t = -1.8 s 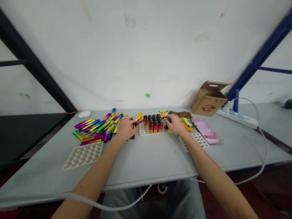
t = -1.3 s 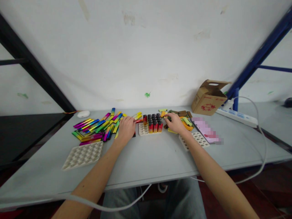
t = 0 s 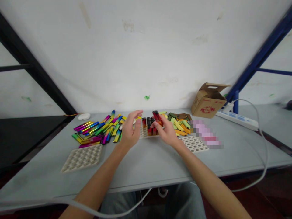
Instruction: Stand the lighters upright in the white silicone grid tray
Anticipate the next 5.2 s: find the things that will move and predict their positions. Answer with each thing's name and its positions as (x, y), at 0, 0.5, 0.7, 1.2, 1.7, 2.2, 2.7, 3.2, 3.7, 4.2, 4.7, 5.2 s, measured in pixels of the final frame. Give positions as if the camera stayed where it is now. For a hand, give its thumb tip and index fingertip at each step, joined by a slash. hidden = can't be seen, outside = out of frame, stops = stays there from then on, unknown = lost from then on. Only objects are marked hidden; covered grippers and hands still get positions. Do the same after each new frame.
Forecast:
red and gold lighter: (158, 119) (173, 114) (172, 116) (172, 117) (173, 118) (173, 118) (180, 115) (176, 116) (172, 118) (170, 119) (169, 120) (172, 123)
left hand: (139, 118)/(142, 112) (145, 137)/(143, 125) (146, 137)/(143, 126) (146, 137)/(144, 126) (143, 139)/(139, 125) (121, 121)/(127, 118) (125, 122)/(129, 120) (131, 124)/(134, 123) (133, 123)/(135, 125) stops
right hand: (154, 123)/(152, 119) (171, 114)/(169, 111) (175, 111)/(168, 114) (174, 111)/(171, 118) (173, 110)/(174, 120) (174, 111)/(174, 120) (182, 109)/(181, 117) (178, 109)/(175, 116) (172, 113)/(173, 120) (169, 115)/(171, 121) (168, 115)/(169, 123) (175, 118)/(172, 128)

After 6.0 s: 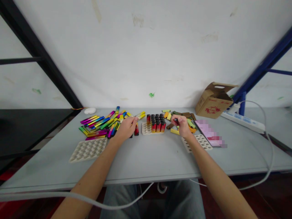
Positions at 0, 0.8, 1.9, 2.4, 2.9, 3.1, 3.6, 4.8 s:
red and gold lighter: (177, 121) (171, 118) (146, 120) (147, 122) (146, 121) (146, 121) (149, 122) (149, 120)
left hand: (137, 118)/(138, 123) (138, 118)/(140, 118) (147, 122)/(146, 119) (148, 125)/(148, 122) (146, 124)/(145, 126) (146, 124)/(144, 126) (147, 123)/(146, 121) (147, 134)/(146, 126)
right hand: (179, 117)/(175, 127) (170, 116)/(168, 113) (169, 114)/(166, 115) (167, 117)/(165, 116) stops

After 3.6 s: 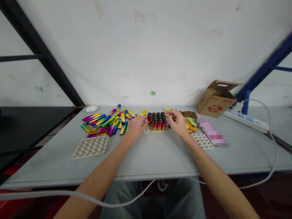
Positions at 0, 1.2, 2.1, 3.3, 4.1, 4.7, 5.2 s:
red and gold lighter: (138, 128) (138, 128) (138, 128) (140, 127) (157, 122) (177, 100) (178, 113)
left hand: (148, 122)/(147, 119) (148, 132)/(147, 124) (133, 124)/(141, 124) (138, 127)/(141, 127) (155, 125)/(156, 121) (148, 125)/(148, 122) (150, 128)/(149, 124)

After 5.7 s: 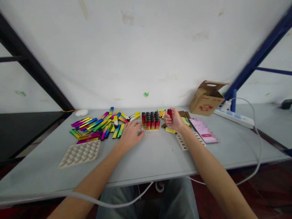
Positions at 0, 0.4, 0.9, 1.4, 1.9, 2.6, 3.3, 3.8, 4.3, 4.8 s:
red and gold lighter: (169, 114) (167, 115) (167, 115) (168, 116) (170, 117) (159, 116) (139, 120) (141, 121) (142, 121) (144, 121)
left hand: (143, 130)/(142, 126) (143, 131)/(142, 126) (143, 130)/(142, 127) (143, 130)/(142, 127) (144, 130)/(143, 127) (142, 124)/(142, 122) (141, 122)/(140, 120) (142, 124)/(141, 121) (142, 123)/(141, 115) (143, 123)/(143, 114)
right hand: (169, 108)/(170, 116) (166, 110)/(167, 116) (165, 111)/(166, 117) (168, 114)/(168, 121) (172, 112)/(169, 121) (160, 115)/(158, 113) (162, 112)/(160, 112) (160, 116)/(158, 113) stops

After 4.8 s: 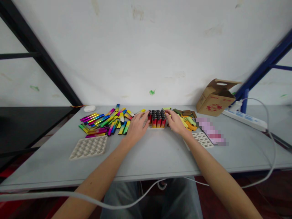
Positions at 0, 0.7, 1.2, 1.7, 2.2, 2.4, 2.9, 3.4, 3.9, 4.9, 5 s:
red and gold lighter: hidden hidden hidden hidden hidden hidden (134, 120) (135, 122) (136, 122) (154, 121) (154, 121)
left hand: (148, 121)/(149, 112) (146, 126)/(146, 117) unknown
right hand: (166, 113)/(163, 111) (161, 129)/(160, 116) (168, 126)/(163, 126) (169, 125)/(163, 125) (171, 118)/(166, 117) (171, 117)/(165, 116) (170, 118)/(165, 114) (169, 118)/(165, 115) (169, 118)/(165, 115) (155, 123)/(157, 127) (155, 122)/(158, 127)

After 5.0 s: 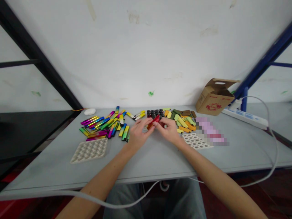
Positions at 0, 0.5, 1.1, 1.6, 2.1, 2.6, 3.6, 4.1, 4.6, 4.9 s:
red and gold lighter: (153, 122) (172, 111) (170, 115) (173, 117) (170, 119) (168, 119) (169, 120) (165, 118) (156, 121) (158, 124)
left hand: (154, 125)/(152, 120) (142, 121)/(143, 120) (143, 123)/(144, 121) (143, 123)/(145, 123) (144, 123)/(145, 123) (144, 123)/(145, 124) (144, 124)/(145, 124) (144, 122)/(146, 122) (157, 131)/(156, 130) (158, 131)/(155, 136)
right hand: (154, 123)/(157, 128) (171, 107)/(168, 108) (166, 116)/(163, 116) (175, 105)/(176, 120) (169, 110)/(171, 121) (167, 112)/(169, 122) (167, 111)/(168, 122) (166, 114)/(162, 117) (158, 120)/(154, 117) (159, 120)/(153, 115)

